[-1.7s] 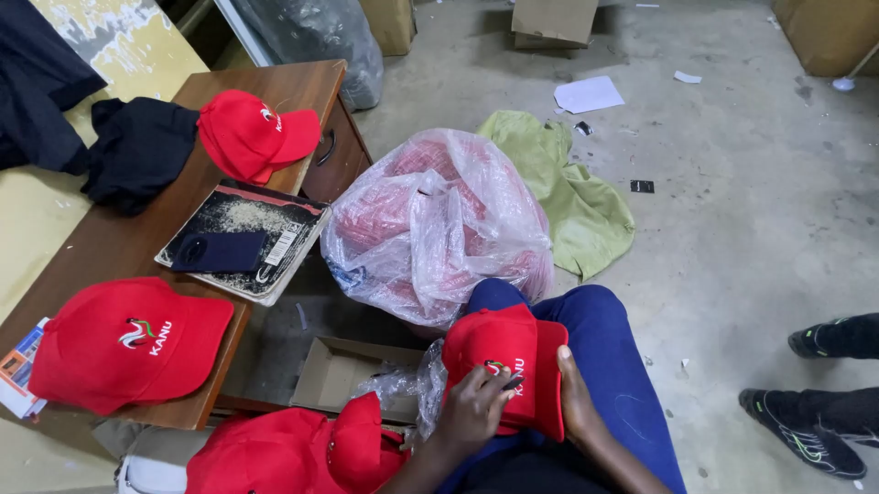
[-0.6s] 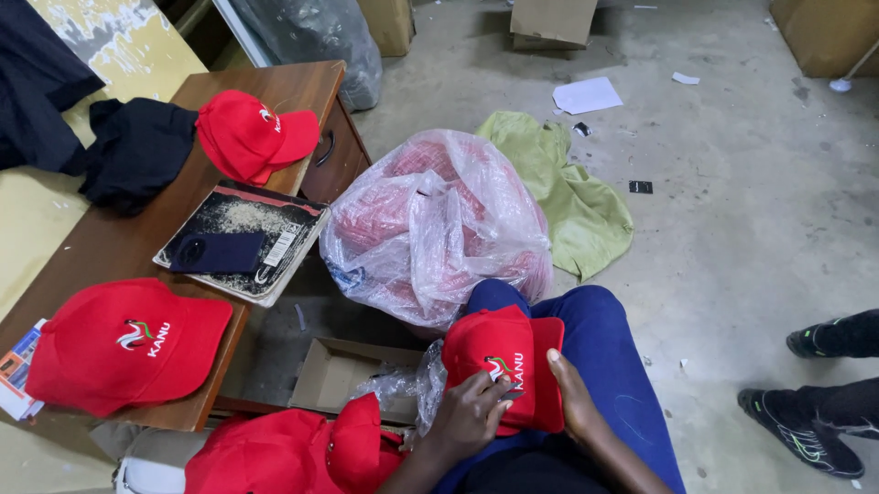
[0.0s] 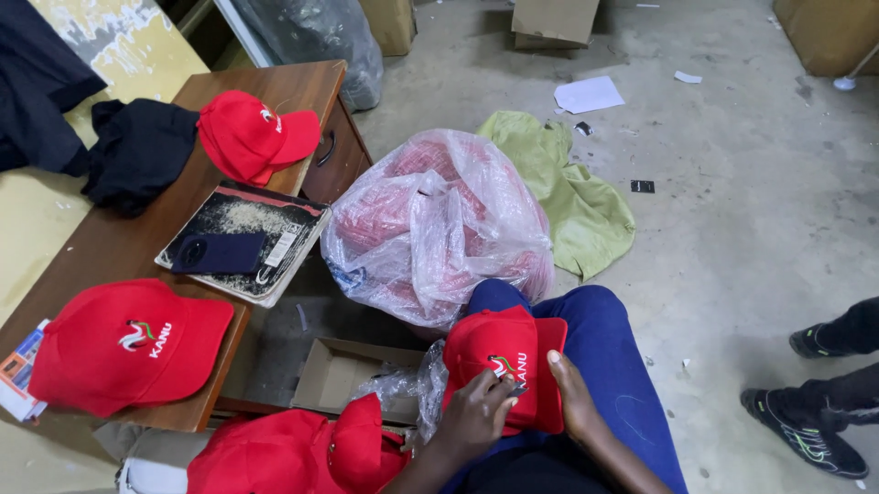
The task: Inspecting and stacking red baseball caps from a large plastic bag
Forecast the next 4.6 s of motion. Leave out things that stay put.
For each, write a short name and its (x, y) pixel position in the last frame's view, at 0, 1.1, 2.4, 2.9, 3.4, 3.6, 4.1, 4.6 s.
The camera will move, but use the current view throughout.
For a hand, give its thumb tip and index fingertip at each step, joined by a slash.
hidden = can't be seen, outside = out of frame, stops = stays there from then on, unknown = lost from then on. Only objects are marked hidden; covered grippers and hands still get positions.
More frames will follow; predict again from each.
small thread snips: (514, 390) (499, 387) (496, 382) (496, 384) (498, 379) (498, 378) (489, 380) (473, 379)
left hand: (510, 402)/(517, 381) (497, 396)/(502, 378) (487, 389)/(498, 381) (488, 390)/(498, 380) (490, 389)/(501, 375) (488, 387)/(500, 376) (490, 388)/(502, 375) (477, 383)/(479, 363)

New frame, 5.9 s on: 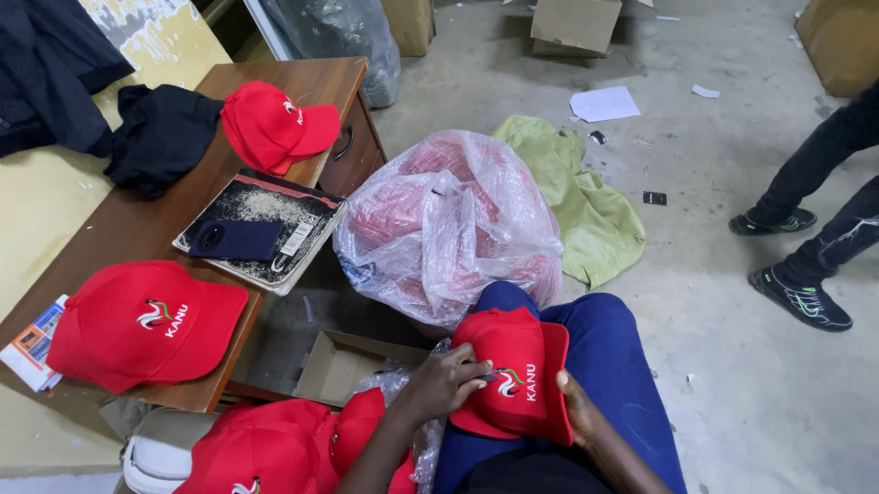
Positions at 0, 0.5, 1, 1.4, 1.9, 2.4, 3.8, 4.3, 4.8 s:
red KANU baseball cap: (512, 372) (514, 369) (514, 370) (517, 368) (532, 343) (436, 309) (142, 321) stops
red KANU baseball cap: hidden hidden hidden hidden (460, 351) hidden (497, 366) (521, 356) (531, 358)
small thread snips: (486, 376) (486, 372) (487, 370) (470, 366) (495, 381) hidden hidden hidden hidden
left hand: (479, 381)/(490, 367) (478, 378)/(487, 368) (482, 376)/(494, 367) (493, 378)/(491, 339) (515, 380)/(524, 350) (454, 373)/(455, 347) (471, 322)/(475, 320) (458, 335)/(461, 324) (476, 342)/(481, 329)
right hand: (560, 373)/(537, 362) (561, 372)/(534, 364) (561, 371)/(535, 363) (575, 364)/(546, 353) (572, 375)/(542, 352) (525, 402)/(502, 349) (548, 376)/(535, 368) (573, 369)/(551, 364) (578, 381)/(552, 355)

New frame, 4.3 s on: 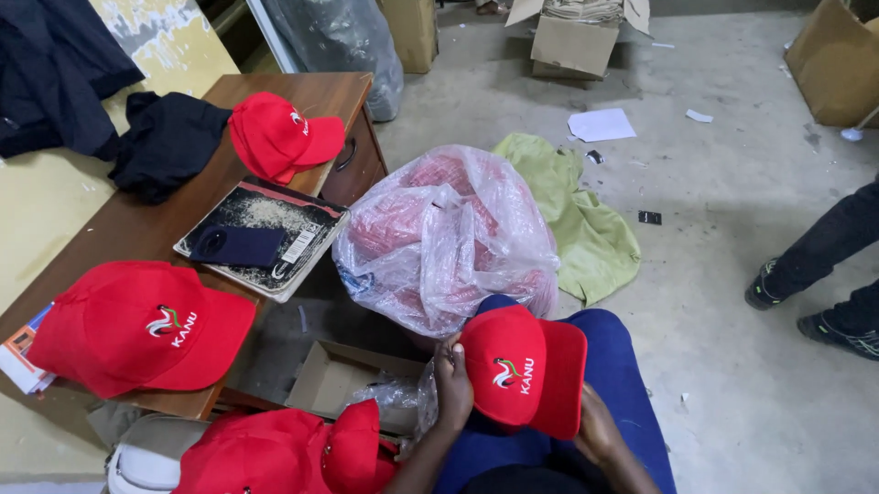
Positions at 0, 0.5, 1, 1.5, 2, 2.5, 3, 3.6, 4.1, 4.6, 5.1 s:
left hand: (459, 347)/(462, 336) (476, 354)/(481, 341) (504, 404)/(515, 373) (510, 405)/(514, 382) (512, 403)/(518, 380) (511, 398)/(520, 383) (509, 399)/(520, 380) (512, 412)/(519, 391) (516, 411)/(521, 391) stops
right hand: (572, 383)/(550, 378) (577, 396)/(551, 369) (562, 377)/(537, 378) (556, 383)/(538, 371) (564, 380)/(537, 373) (560, 383)/(541, 369) (559, 395)/(540, 369) (567, 378)/(547, 366) (560, 380)/(543, 360) (561, 381)/(541, 367) (566, 378)/(542, 371)

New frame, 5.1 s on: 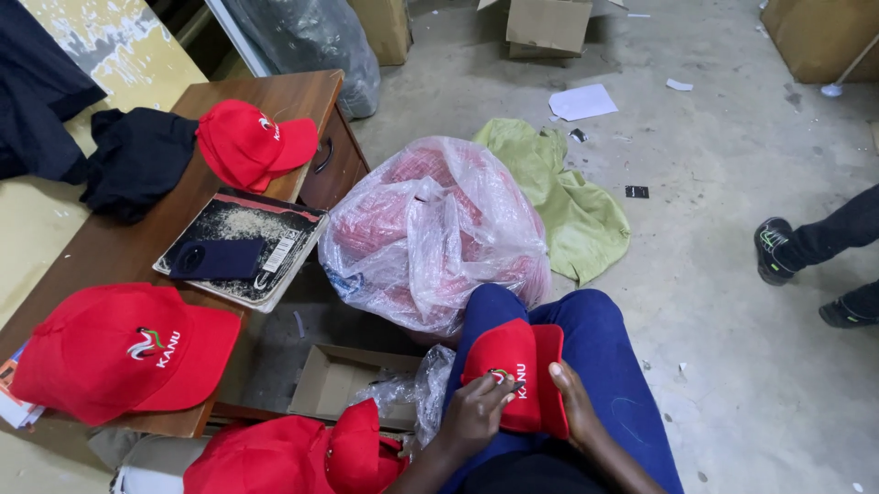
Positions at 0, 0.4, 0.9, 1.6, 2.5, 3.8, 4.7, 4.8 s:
small thread snips: (512, 388) (513, 391) (514, 401) (515, 400) (516, 392) (492, 378) stops
right hand: (554, 365)/(532, 360) (556, 364)/(535, 363) (562, 359)/(541, 354) (564, 359)/(539, 352) (568, 358)/(540, 351) (561, 358)/(559, 353) (559, 357)/(549, 351) (561, 357)/(553, 350)

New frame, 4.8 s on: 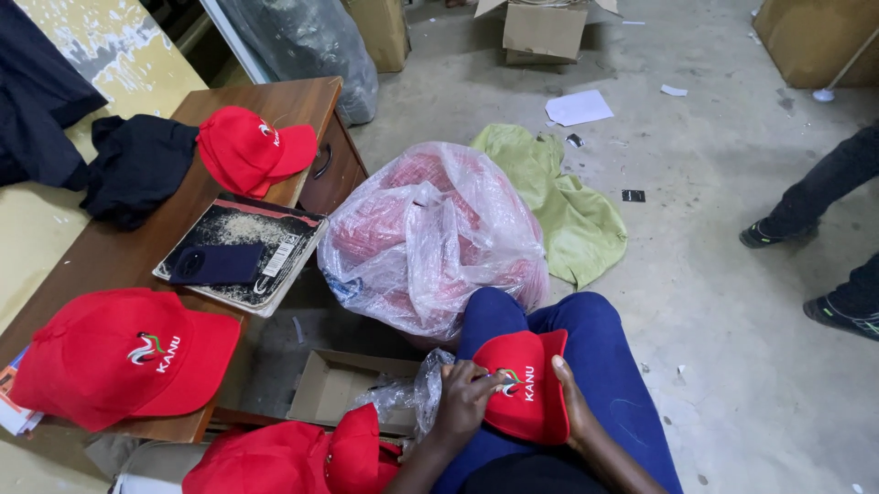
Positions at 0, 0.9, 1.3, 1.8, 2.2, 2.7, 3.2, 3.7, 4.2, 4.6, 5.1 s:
small thread snips: (492, 380) (494, 379) (466, 368) (477, 372) (477, 375) (478, 378) (476, 378) (480, 374) stops
left hand: (498, 388)/(505, 375) (497, 393)/(502, 370) (478, 366)/(481, 347) (482, 387)/(486, 366) stops
right hand: (559, 361)/(551, 354) (569, 366)/(551, 360) (558, 372)/(530, 368) (560, 373)/(533, 367) (559, 375)/(533, 367) (555, 381)/(537, 362) (553, 381)/(536, 360) (557, 375)/(539, 360) (552, 380)/(542, 352) stops

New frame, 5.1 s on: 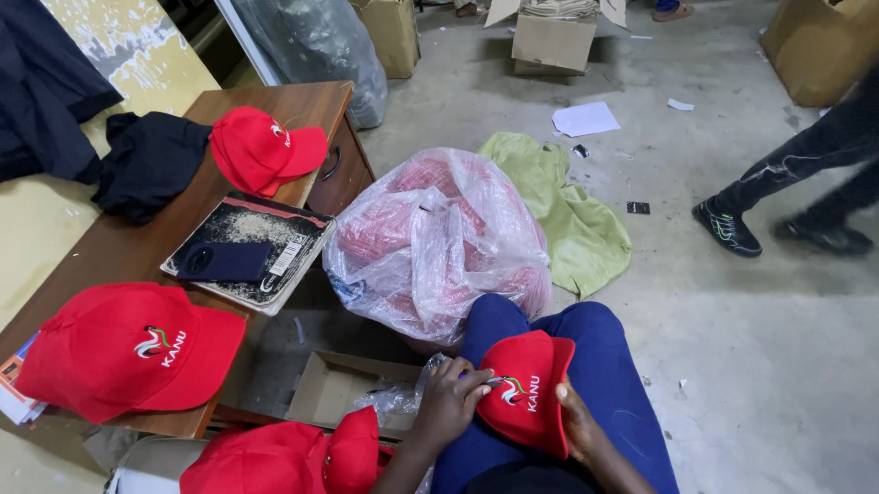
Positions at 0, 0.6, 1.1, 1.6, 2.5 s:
red KANU baseball cap: (523, 390) (526, 389) (525, 389) (528, 389) (519, 355)
left hand: (485, 389)/(490, 374) (489, 390)/(492, 373) (488, 388)/(490, 372) (486, 385)/(488, 367) (536, 429)/(531, 384)
right hand: (558, 388)/(543, 362) (560, 386)/(549, 364) (558, 389)/(551, 360) (566, 385)/(547, 370) (549, 395)/(532, 379)

